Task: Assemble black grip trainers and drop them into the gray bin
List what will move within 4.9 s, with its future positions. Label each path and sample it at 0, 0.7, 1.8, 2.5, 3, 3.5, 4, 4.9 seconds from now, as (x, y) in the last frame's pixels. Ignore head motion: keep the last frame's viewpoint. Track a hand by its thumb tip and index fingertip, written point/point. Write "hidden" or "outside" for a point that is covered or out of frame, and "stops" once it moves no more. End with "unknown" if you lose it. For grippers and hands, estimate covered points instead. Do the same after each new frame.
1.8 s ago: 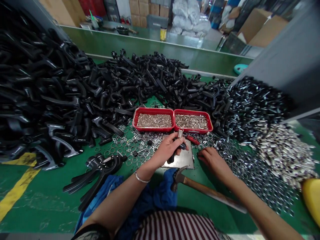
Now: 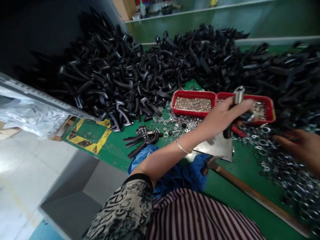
black grip handle with spring: (235, 113) (214, 135) (197, 117) hidden hidden hidden (229, 131) (209, 129)
screw with black knob: hidden (280, 129) hidden hidden hidden hidden hidden (233, 125)
blue cloth: (173, 173) (173, 173) (165, 174) (171, 186) (173, 188) (176, 184) (170, 172) (170, 172)
left hand: (251, 101)/(247, 111) (221, 123)/(220, 129) (216, 100)/(217, 109) unknown

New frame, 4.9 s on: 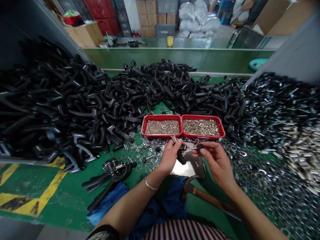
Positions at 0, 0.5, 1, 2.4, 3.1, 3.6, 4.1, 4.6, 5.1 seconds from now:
black grip handle with spring: (180, 152) (181, 153) (182, 150) (184, 152) (189, 162) (184, 160) (186, 161) (188, 164) (187, 163)
wooden-handled hammer: (210, 199) (210, 199) (210, 199) (210, 199) (220, 206) (223, 209) (243, 202) (239, 188) (234, 184)
screw with black knob: (196, 147) (193, 152) (190, 152) (188, 156) hidden hidden hidden hidden hidden
left hand: (182, 139)/(184, 143) (185, 141)/(187, 146) (185, 142)/(186, 145) (187, 146)/(186, 147) (201, 150)/(199, 147) (191, 125)/(193, 126) (191, 152)/(191, 151) (194, 158)/(190, 159) (192, 156)/(189, 157)
right hand: (202, 150)/(203, 145) (196, 158)/(193, 151) (192, 157)/(193, 152) (188, 159)/(188, 166) (213, 196)/(208, 192) (212, 205)/(210, 204) (228, 191)/(224, 188) (223, 178)/(217, 171) (222, 176)/(216, 170)

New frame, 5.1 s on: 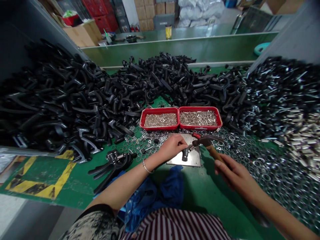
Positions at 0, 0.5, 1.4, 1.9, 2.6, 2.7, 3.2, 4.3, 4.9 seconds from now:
black grip handle with spring: (185, 153) (185, 152) (199, 159) (186, 160) (182, 178) (185, 173) (191, 160) (191, 171) (183, 161)
black hooked grip handle: hidden hidden hidden hidden (135, 93) (133, 105) (162, 162) (184, 162) (180, 152)
wooden-handled hammer: (226, 169) (223, 168) (227, 177) (229, 182) stops
left hand: (188, 146)/(185, 147) (190, 164)/(189, 141) (144, 106)/(146, 106) (151, 99)/(146, 97) (144, 96)/(141, 93) (136, 96)/(137, 96) (173, 137)/(172, 137) (193, 173)/(187, 158) (187, 150)/(178, 146)
right hand: (215, 162)/(211, 158) (211, 164)/(206, 158) (206, 163)/(205, 155) (191, 152)/(187, 153) (186, 159)/(179, 164) (188, 153)/(182, 159) (190, 142)/(191, 147) (189, 159)/(187, 162) (199, 124)/(199, 124)

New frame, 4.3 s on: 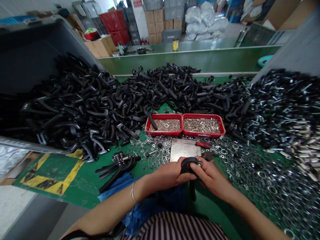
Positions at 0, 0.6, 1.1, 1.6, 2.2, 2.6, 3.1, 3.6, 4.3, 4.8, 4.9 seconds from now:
black grip handle with spring: (193, 177) (186, 167) (186, 164) (186, 164) (186, 164) (186, 164) (190, 165) (187, 163) (187, 164) (176, 159) (176, 160)
black hooked grip handle: (186, 164) (183, 156) (181, 152) (181, 152) (181, 152) (181, 152) (184, 155) (179, 158) (182, 161) (186, 166) (184, 166)
wooden-handled hammer: (209, 157) (209, 157) (209, 157) (209, 157) (209, 157) (209, 157) (235, 185) (223, 176) (234, 204) (206, 169) (206, 169)
left hand: (195, 178)/(190, 163) (190, 156)/(181, 151) (193, 123)/(191, 125) (191, 127)/(192, 127) (185, 153)/(183, 155) (188, 156)/(186, 157) (189, 167)/(188, 158) (187, 167)/(182, 149) (186, 166)/(184, 148) (178, 156)/(177, 150) (176, 151)/(177, 145)
right hand: (192, 164)/(190, 167) (203, 131)/(203, 131) (199, 123)/(199, 124) (204, 123)/(204, 123) (195, 148)/(195, 150) (195, 151)/(196, 150) (215, 166)/(216, 166) (201, 163)/(200, 165) (209, 167)/(207, 172) (206, 148)/(207, 144) (203, 146)/(204, 144)

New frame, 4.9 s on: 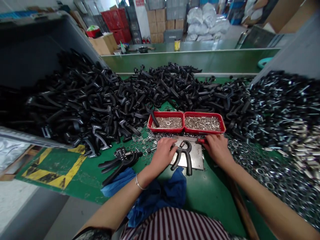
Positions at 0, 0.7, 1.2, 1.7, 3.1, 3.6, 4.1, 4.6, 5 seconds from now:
black hooked grip handle: (188, 157) (184, 150) (180, 150) (177, 152) (178, 154) (181, 153) stops
red-handled screwdriver: (201, 141) (202, 136) (192, 138) (187, 142) (181, 139) (189, 138) (182, 142) (187, 140) (188, 137)
left hand: (178, 146)/(179, 140) (181, 147)/(180, 143) (180, 154)/(178, 146) stops
right hand: (204, 142)/(205, 140) (199, 135)/(197, 135) (190, 139)/(189, 139) (183, 143)/(184, 142) (181, 143)/(183, 144) (192, 139)/(192, 138) (183, 144)/(184, 143) (192, 142)/(192, 140) (192, 142)/(192, 141)

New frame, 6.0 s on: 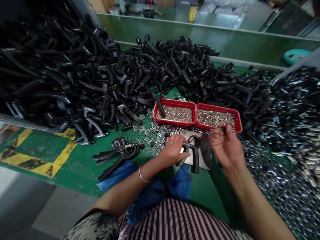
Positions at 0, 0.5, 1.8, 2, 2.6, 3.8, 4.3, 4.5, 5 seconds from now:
black hooked grip handle: (195, 155) (201, 155) (203, 159) stops
wooden-handled hammer: (233, 176) (233, 176) (233, 176) (233, 176) (233, 176) (233, 176) (258, 207) (280, 206) (281, 207)
red-handled screwdriver: (219, 131) (224, 146) (234, 153) stops
left hand: (190, 155)/(188, 144) (196, 145)/(188, 142) (174, 109)/(174, 110) (173, 110)/(175, 110) (197, 146)/(197, 147) (185, 123)/(186, 122) (176, 113)/(176, 113) (173, 111)/(172, 112) (177, 110)/(177, 110)
right hand: (227, 125)/(214, 132) (221, 148)/(225, 154) (184, 113)/(183, 114) (194, 111)/(193, 112) (206, 153)/(205, 153) (198, 152)/(196, 151) (239, 199)/(248, 204) (243, 186)/(246, 181) (222, 168)/(220, 173)

